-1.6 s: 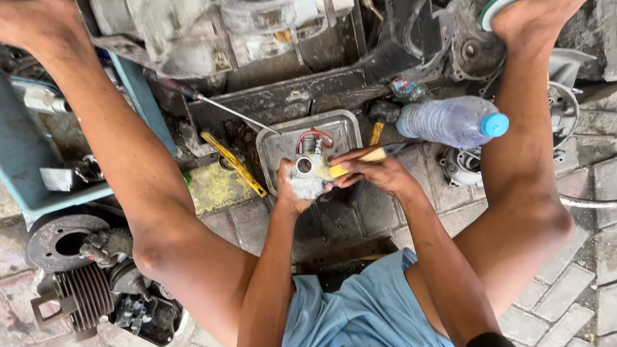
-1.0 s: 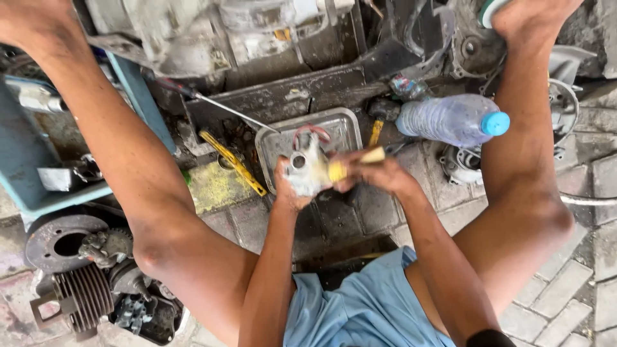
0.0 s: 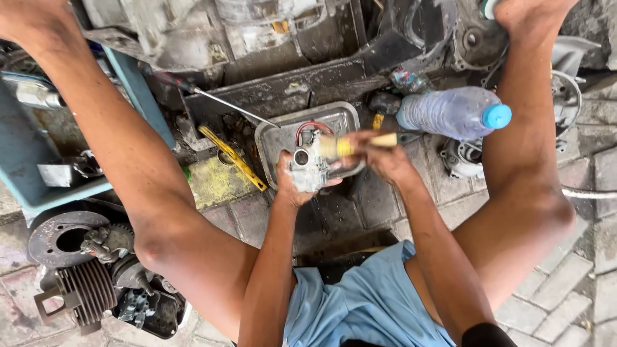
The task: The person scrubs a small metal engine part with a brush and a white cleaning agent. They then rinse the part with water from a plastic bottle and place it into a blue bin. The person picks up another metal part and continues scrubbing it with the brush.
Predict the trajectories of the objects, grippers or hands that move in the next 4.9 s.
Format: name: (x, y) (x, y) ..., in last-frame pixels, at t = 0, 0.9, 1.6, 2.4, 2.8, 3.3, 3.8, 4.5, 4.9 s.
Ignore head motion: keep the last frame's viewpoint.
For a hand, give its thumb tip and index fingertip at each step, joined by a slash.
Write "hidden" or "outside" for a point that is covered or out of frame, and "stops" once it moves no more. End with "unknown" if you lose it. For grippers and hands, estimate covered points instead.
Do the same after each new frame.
silver carburetor with red hose: (309, 167) (311, 156) (316, 154) (321, 161) (321, 163) (320, 160) (320, 158) (329, 153) (329, 156)
wooden paintbrush with black tip: (361, 144) (345, 160) (351, 145) (356, 138) (357, 142) (364, 136) (363, 137) (374, 140) (362, 145)
left hand: (291, 155)/(326, 145) (298, 152)/(300, 150) (311, 147)/(305, 142) (312, 153)/(313, 144) (306, 159)/(310, 150) (305, 154)/(310, 149) (302, 155)/(307, 149) (345, 170)/(341, 155) (346, 173)/(337, 159)
right hand: (354, 143)/(343, 137) (327, 159)/(323, 150) (339, 152)/(329, 149) (347, 137)/(340, 129) (344, 142)/(338, 136) (354, 134)/(348, 126) (351, 136)/(345, 133) (367, 135)/(358, 130) (357, 140)/(347, 135)

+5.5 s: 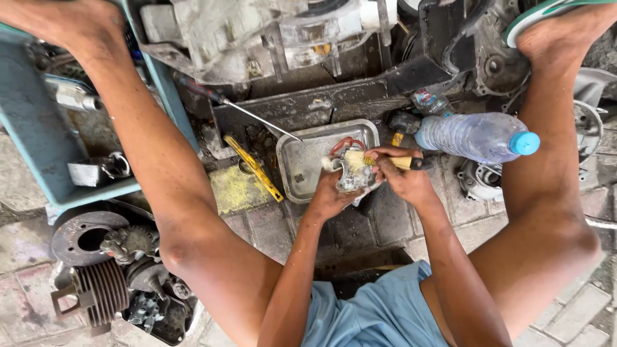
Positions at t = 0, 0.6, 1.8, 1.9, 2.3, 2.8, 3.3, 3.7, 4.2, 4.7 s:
silver carburetor with red hose: (352, 172) (347, 179) (345, 177) (347, 177) (346, 174) (348, 176) (339, 175) (339, 177) (346, 173) (336, 166)
left hand: (367, 188)/(359, 166) (359, 203)/(354, 184) (353, 197)/(349, 184) (355, 194)/(352, 182) (356, 197)/(352, 183) (359, 196)/(345, 188) (347, 197)/(346, 175) (347, 200)/(350, 178) (357, 194)/(350, 179) (357, 185)/(349, 171)
right hand: (374, 157)/(366, 153) (376, 175)/(367, 176) (375, 169)/(363, 165) (373, 172)/(362, 166) (380, 162)/(368, 163) (375, 164)/(363, 167) (380, 153)/(370, 151) (385, 159)/(373, 156) (377, 160)/(365, 159) (370, 168)/(359, 161)

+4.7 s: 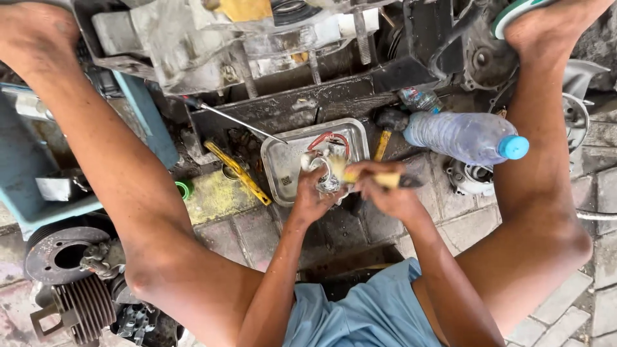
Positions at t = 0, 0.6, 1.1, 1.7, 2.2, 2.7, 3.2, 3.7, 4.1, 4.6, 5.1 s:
silver carburetor with red hose: (326, 171) (322, 170) (307, 161) (294, 155) (305, 166) (336, 185) (336, 187) (336, 186) (330, 180) (335, 186) (329, 181)
wooden paintbrush with black tip: (374, 177) (372, 181) (341, 179) (340, 171) (391, 207) (396, 197) (382, 204) (382, 202) (375, 198) (383, 194) (379, 199)
left hand: (348, 189)/(340, 175) (332, 193)/(319, 168) (300, 167)/(286, 164) (287, 168)/(281, 162) (289, 174)/(290, 171) (333, 178)/(341, 196) (337, 180)/(346, 196) (335, 175)/(339, 195) (325, 177)/(334, 183) (332, 179)/(340, 195) (323, 180)/(329, 191)
right hand: (360, 175)/(349, 168) (356, 177)/(344, 179) (343, 186)/(337, 178) (340, 196)/(337, 181) (357, 201)/(353, 191) (368, 198)/(362, 190) (360, 202)/(350, 193) (359, 204)/(356, 197) (347, 214)/(340, 205) (361, 192)/(353, 183) (356, 197)/(351, 191)

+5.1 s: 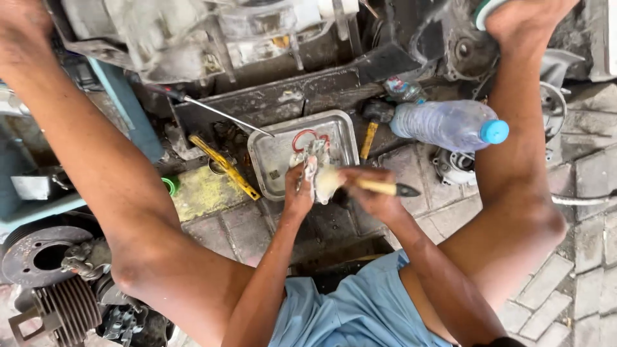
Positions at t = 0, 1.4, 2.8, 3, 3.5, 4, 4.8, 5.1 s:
silver carburetor with red hose: (318, 170) (319, 172) (322, 173) (323, 173) (332, 168) (329, 167) (331, 168) (326, 162)
wooden paintbrush with black tip: (367, 184) (367, 191) (360, 191) (369, 180) (387, 157) (401, 158) (379, 176) (366, 177)
left hand: (312, 168)/(318, 180) (314, 172)/(317, 164) (307, 164)/(316, 169) (310, 164)/(313, 163) (326, 174)/(342, 169) (330, 201)/(323, 172) (346, 208)/(333, 172) (350, 207)/(331, 161)
right hand: (344, 183)/(339, 177) (343, 182)/(343, 181) (334, 189)/(329, 190) (345, 177)/(340, 175) (378, 144)/(366, 150) (389, 146)/(376, 149) (354, 182)/(347, 187) (342, 179)/(342, 185)

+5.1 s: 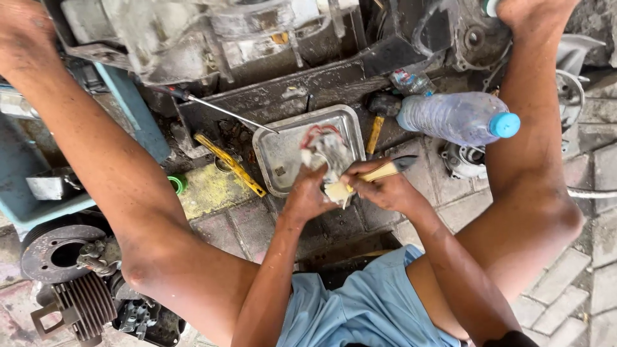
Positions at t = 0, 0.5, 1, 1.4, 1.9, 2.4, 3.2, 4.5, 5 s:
silver carburetor with red hose: (330, 161) (326, 162) (330, 166) (335, 172) (339, 176) (323, 168) (316, 171) (308, 162) (297, 166)
wooden paintbrush with black tip: (369, 176) (374, 171) (380, 171) (393, 153) (392, 153) (391, 151) (385, 160) (341, 200) (364, 168)
left hand: (355, 206)/(335, 159) (347, 204)/(321, 166) (335, 202)/(326, 168) (346, 204)/(337, 173) (350, 208)/(345, 174) (339, 195)/(326, 167) (322, 169)/(330, 159) (293, 162)/(314, 161) (274, 154)/(303, 154)
right hand: (345, 179)/(345, 184) (355, 174)/(354, 176) (358, 173)/(357, 178) (374, 150)/(367, 153) (377, 154)/(373, 156) (376, 144)/(370, 153) (362, 153)/(357, 158) (335, 160)/(332, 154) (343, 157)/(338, 152)

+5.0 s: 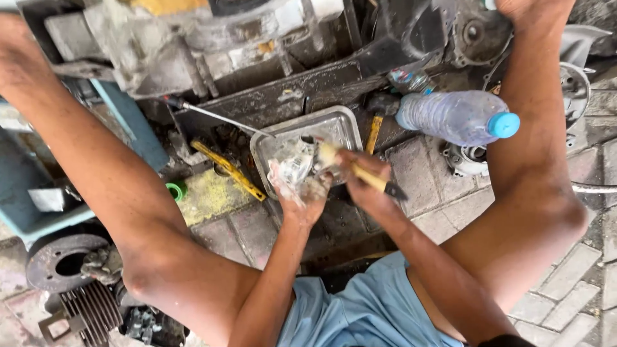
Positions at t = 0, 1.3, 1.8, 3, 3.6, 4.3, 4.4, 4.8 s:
silver carburetor with red hose: (294, 171) (302, 178) (309, 177) (341, 187) (341, 188) (339, 187) (336, 183) (333, 177)
wooden paintbrush with black tip: (361, 172) (398, 156) (401, 156) (387, 175) (387, 161) (391, 153) (381, 160) (385, 154)
left hand: (271, 160)/(299, 158) (294, 193)/(320, 164) (312, 199)/(330, 168) (350, 229)/(338, 183) (345, 226)/(347, 186) (345, 220)/(346, 179) (340, 218)/(340, 177) (343, 210)/(336, 172)
right hand: (340, 161)/(334, 156) (376, 147)/(364, 151) (375, 147)/(365, 153) (362, 178)/(361, 181) (368, 148)/(364, 154) (372, 148)/(370, 143) (358, 163)/(356, 166) (366, 151)/(359, 159)

